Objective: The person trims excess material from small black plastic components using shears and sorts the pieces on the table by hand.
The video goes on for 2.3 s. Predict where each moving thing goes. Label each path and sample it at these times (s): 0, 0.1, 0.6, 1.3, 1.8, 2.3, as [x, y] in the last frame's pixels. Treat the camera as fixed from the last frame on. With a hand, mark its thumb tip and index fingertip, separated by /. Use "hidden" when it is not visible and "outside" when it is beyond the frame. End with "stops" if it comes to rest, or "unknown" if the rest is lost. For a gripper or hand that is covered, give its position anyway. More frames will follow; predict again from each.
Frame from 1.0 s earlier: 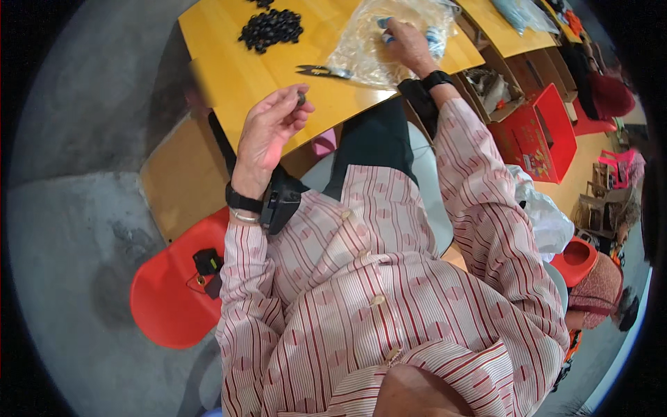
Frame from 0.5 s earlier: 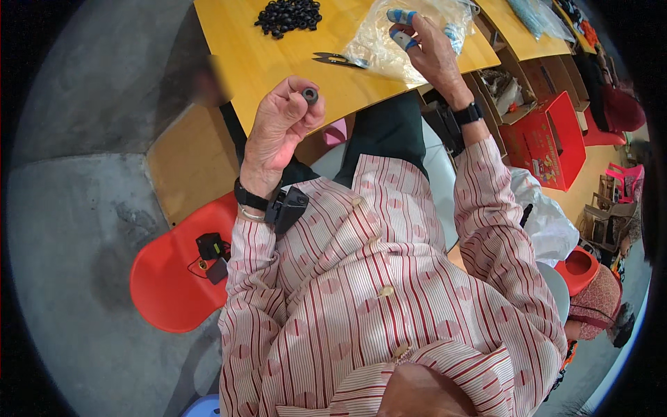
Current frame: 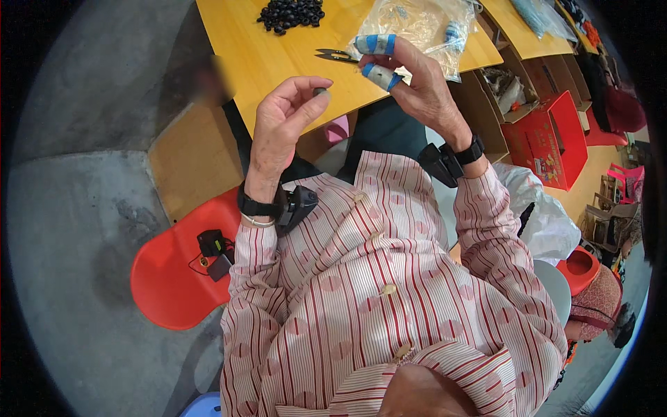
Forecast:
tiny metal insert: hidden [353, 75] [343, 94] hidden hidden hidden
left hand: [323, 98]/[326, 85] [326, 100]/[329, 86] [329, 104]/[327, 88] [332, 108]/[331, 93] [339, 108]/[342, 95] [334, 118]/[339, 105]
right hand: [369, 73]/[361, 47] [363, 79]/[354, 52] [355, 96]/[346, 66] [354, 103]/[341, 84] [368, 98]/[357, 75] [364, 125]/[344, 108]

